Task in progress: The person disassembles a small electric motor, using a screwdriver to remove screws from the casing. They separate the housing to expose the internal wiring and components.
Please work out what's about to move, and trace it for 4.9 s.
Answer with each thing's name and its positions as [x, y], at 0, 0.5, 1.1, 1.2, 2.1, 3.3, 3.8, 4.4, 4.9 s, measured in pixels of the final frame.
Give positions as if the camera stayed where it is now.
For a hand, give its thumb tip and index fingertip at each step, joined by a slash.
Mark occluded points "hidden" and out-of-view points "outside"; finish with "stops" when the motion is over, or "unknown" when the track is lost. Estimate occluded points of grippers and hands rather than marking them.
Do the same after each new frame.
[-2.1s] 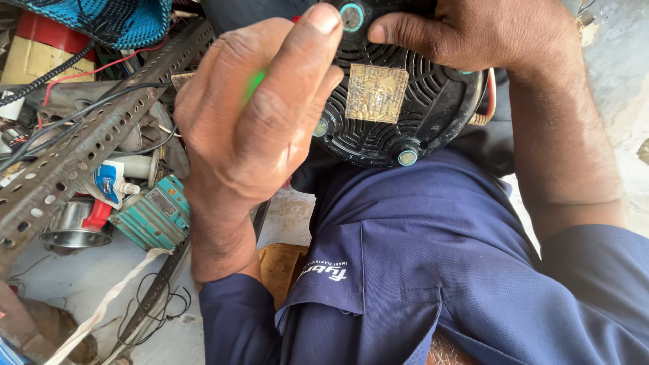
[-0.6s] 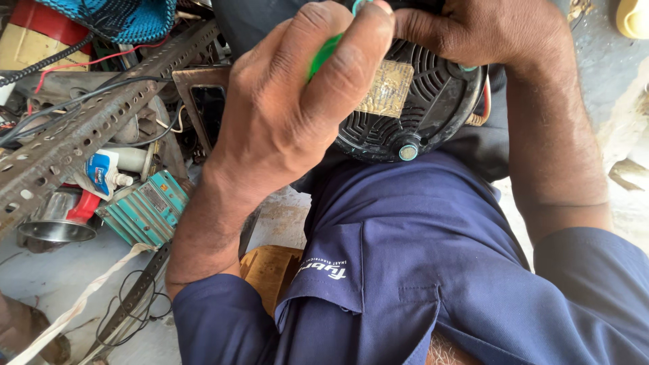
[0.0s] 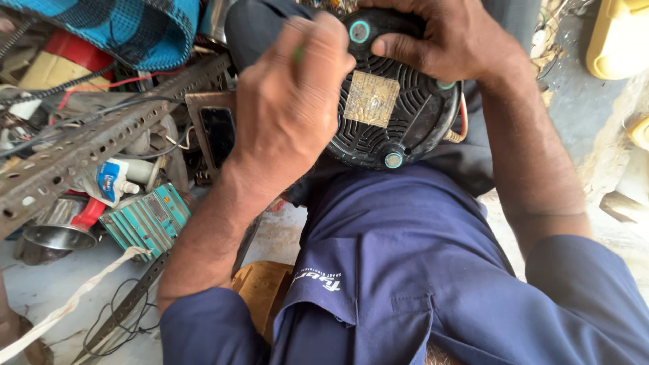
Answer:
round black motor housing: [380, 89] [378, 87] [377, 87] [374, 94] [377, 85] [370, 88] [364, 97] [368, 93] [361, 96]
left hand: [344, 45]/[341, 21] [346, 39]/[322, 23] [350, 41]/[314, 37] [345, 39]/[321, 35] [303, 62]/[293, 48] [314, 49]/[301, 44] [306, 56]/[281, 40] [285, 41]/[269, 39] [301, 44]/[291, 35]
right hand: [372, 48]/[369, 3] [370, 50]/outside [369, 51]/outside [370, 48]/outside [370, 44]/outside [363, 49]/outside [325, 58]/[321, 24] [319, 40]/[317, 22] [327, 43]/[324, 22]

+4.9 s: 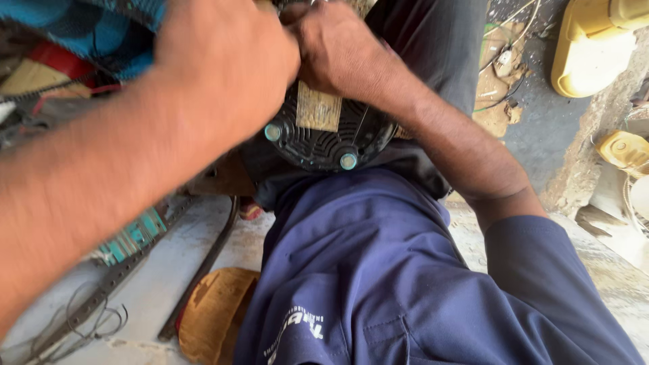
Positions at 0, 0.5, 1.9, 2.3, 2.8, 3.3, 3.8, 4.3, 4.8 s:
round black motor housing: [327, 112] [327, 117] [331, 127] [330, 128] [331, 127] [329, 126] [329, 128] [342, 128] [339, 127]
left hand: [259, 64]/[252, 56] [264, 74]/[259, 63] [274, 79]/[279, 57] [269, 82]/[277, 57] [266, 86]/[272, 59] [272, 78]/[273, 63] [286, 67]/[281, 65] [299, 67]/[290, 70] [304, 67]/[301, 57]
right hand: [293, 64]/[290, 45] [295, 66]/[294, 48] [298, 75]/[297, 43] [294, 69]/[303, 42] [303, 73]/[306, 48] [300, 66]/[308, 51] [303, 75]/[308, 56] [311, 83]/[307, 40] [312, 83]/[310, 49]

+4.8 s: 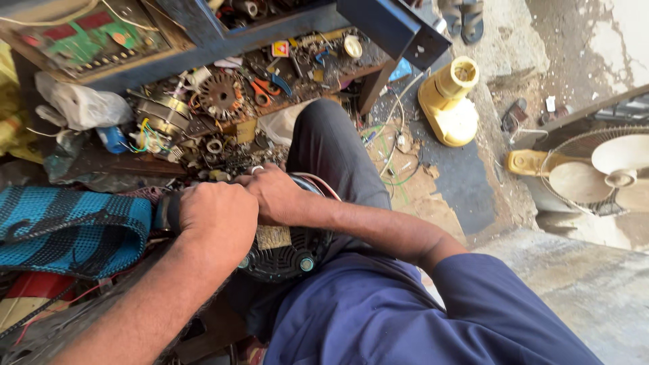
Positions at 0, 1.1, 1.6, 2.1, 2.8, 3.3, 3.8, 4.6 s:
round black motor housing: [282, 235] [280, 231] [278, 226] [278, 227] [278, 223] [274, 214] [275, 217] [276, 221]
green-handled screwdriver: hidden hidden [194, 214] [192, 213] [189, 212] [216, 209] stops
left hand: [233, 208]/[229, 204] [235, 215]/[211, 192] [233, 217]/[213, 195] [234, 217]/[219, 193] [231, 215]/[208, 190] [230, 217]/[210, 201] [233, 213]/[201, 187] [229, 211]/[206, 202]
right hand: [248, 214]/[238, 194] [251, 208]/[246, 198] [250, 206]/[246, 196] [250, 205]/[246, 194] [253, 204]/[242, 191] [262, 206]/[231, 176] [259, 210]/[236, 182] [256, 199]/[242, 187]

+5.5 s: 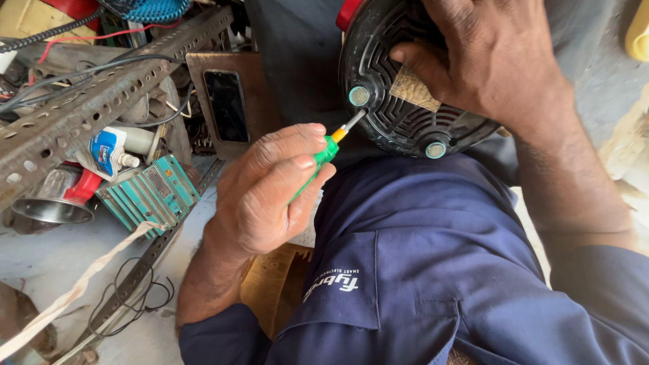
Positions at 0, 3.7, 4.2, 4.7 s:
round black motor housing: [418, 76] [417, 89] [429, 84] [429, 84]
green-handled screwdriver: [314, 162] [309, 148] [367, 38] [348, 57]
metal screwdriver shaft with yellow collar: [347, 127] [376, 119] [397, 60] [377, 73]
left hand: [339, 164]/[304, 159] [344, 138]/[330, 117] [343, 26]/[330, 22] outside
right hand: [419, 61]/[439, 7] [405, 77]/[414, 51] [392, 64]/[398, 53] [380, 91]/[384, 85]

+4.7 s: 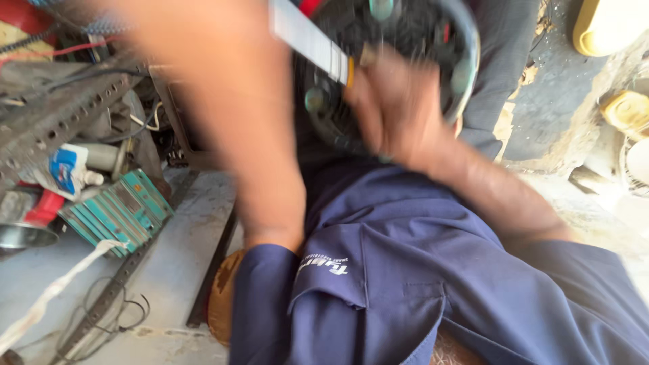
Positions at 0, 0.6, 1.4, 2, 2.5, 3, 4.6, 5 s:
green-handled screwdriver: [315, 53] [296, 74] [309, 70] [326, 79] [334, 83] [328, 80] [304, 157] [336, 161]
metal screwdriver shaft with yellow collar: [345, 68] [445, 35] [463, 37] [442, 53] [428, 48] [420, 52] [336, 112] [338, 111]
left hand: outside [282, 84]/[262, 64] [302, 85]/[287, 69] [337, 88]/[323, 67] [343, 85]/[327, 61] [315, 72]/[325, 73] [333, 156]/[337, 142] [349, 157]/[383, 148]
right hand: [348, 85]/[352, 80] [447, 45]/[446, 24] [429, 56]/[442, 30] [413, 64]/[405, 54] [418, 49]/[403, 48] [395, 66]/[386, 61] [394, 53]/[410, 26] [381, 67]/[391, 18]

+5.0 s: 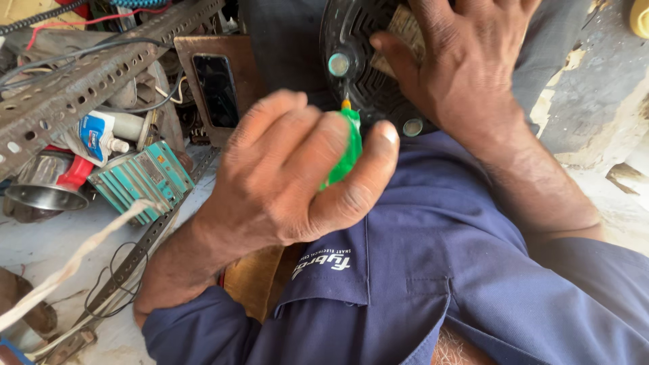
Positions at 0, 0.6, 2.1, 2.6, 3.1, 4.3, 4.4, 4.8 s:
round black motor housing: [401, 56] [399, 60] [391, 58] [392, 58] [406, 55] [412, 65] [413, 60] [409, 65]
green-handled screwdriver: [343, 147] [314, 121] [276, 145] [257, 139] [179, 110] hidden hidden outside
metal screwdriver shaft with yellow collar: [346, 95] hidden hidden [313, 91] [276, 50] hidden hidden hidden
left hand: [357, 144]/[390, 134] [344, 131]/[380, 95] [329, 129]/[319, 98] [323, 139]/[301, 103] [249, 82]/[178, 57] [410, 13]/outside [413, 5]/outside [399, 9]/outside
right hand: [397, 54]/[408, 1] [390, 55]/outside [397, 48]/[410, 2] [399, 48]/outside [418, 29]/outside [409, 43]/outside [408, 38]/outside outside

